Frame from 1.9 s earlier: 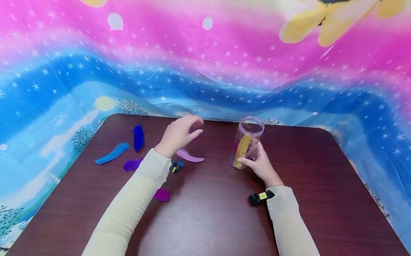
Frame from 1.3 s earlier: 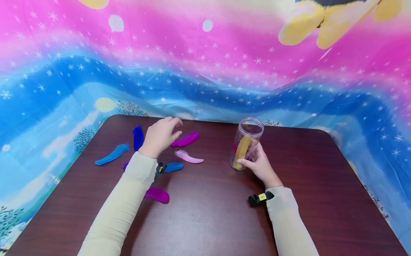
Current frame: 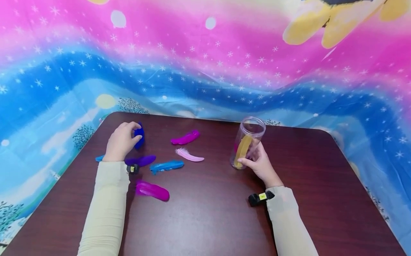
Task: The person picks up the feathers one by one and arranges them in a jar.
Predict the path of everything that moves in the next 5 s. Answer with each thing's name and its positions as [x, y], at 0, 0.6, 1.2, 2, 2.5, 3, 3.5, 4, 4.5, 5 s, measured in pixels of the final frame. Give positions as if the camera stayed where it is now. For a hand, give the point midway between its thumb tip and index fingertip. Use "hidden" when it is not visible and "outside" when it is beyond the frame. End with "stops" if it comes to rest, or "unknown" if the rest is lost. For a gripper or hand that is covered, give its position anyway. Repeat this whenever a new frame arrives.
dark blue feather: [140, 135] [140, 135] [140, 133] [141, 129] [141, 128] [140, 127] [140, 131] [143, 139] [150, 137] [159, 137]
left hand: [141, 133] [142, 141] [141, 144] [136, 140] [132, 132] [129, 121] [131, 120] [134, 119] [142, 119] [152, 120]

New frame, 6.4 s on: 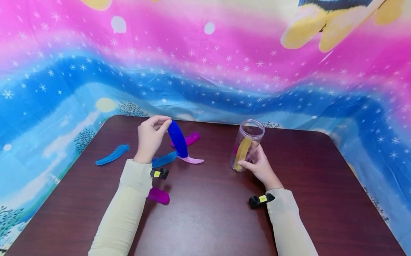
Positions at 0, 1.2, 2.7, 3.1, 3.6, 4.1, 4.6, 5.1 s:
dark blue feather: [179, 139] [197, 128] [229, 110] [238, 103] [248, 103] [251, 112] [250, 121] [249, 128]
left hand: [172, 119] [193, 106] [229, 85] [239, 78] [249, 78] [255, 91] [257, 101] [256, 109]

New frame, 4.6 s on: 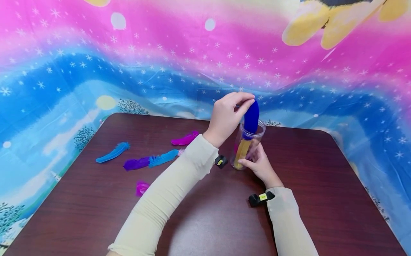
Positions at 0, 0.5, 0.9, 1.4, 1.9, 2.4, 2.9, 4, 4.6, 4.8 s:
dark blue feather: [251, 119] [249, 127] [248, 131] [249, 135] [247, 149] stops
left hand: [258, 99] [257, 107] [256, 111] [258, 115] [257, 116] [253, 117] [240, 119] [205, 125] [191, 127] [186, 128]

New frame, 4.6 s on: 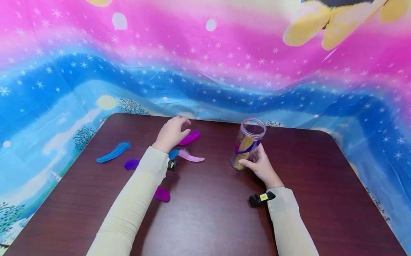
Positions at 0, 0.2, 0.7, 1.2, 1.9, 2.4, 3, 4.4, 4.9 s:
left hand: [191, 127] [186, 128] [179, 133] [177, 136] [178, 141] [177, 144] [177, 142] [181, 135] [183, 133]

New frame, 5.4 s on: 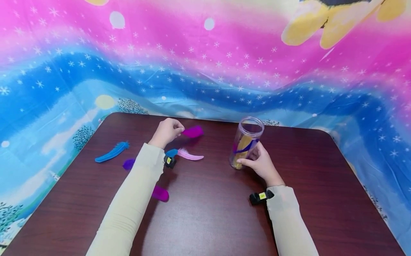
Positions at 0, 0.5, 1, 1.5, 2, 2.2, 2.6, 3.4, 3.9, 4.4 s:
magenta feather: [193, 132] [194, 131] [198, 126] [204, 120] [208, 112] [212, 109] [220, 108] [236, 104] [241, 109] [246, 119]
left hand: [184, 130] [186, 128] [191, 123] [196, 119] [199, 114] [201, 111] [205, 108] [221, 100] [226, 103] [234, 107]

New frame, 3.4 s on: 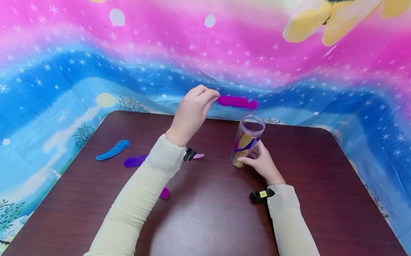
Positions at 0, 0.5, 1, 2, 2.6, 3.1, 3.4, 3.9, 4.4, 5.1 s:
magenta feather: [237, 102] [242, 108] [247, 117] [253, 128] [252, 134] [246, 138] stops
left hand: [221, 98] [227, 101] [234, 105] [252, 120] [256, 129] [246, 124] [238, 124] [223, 130] [214, 139] [208, 151]

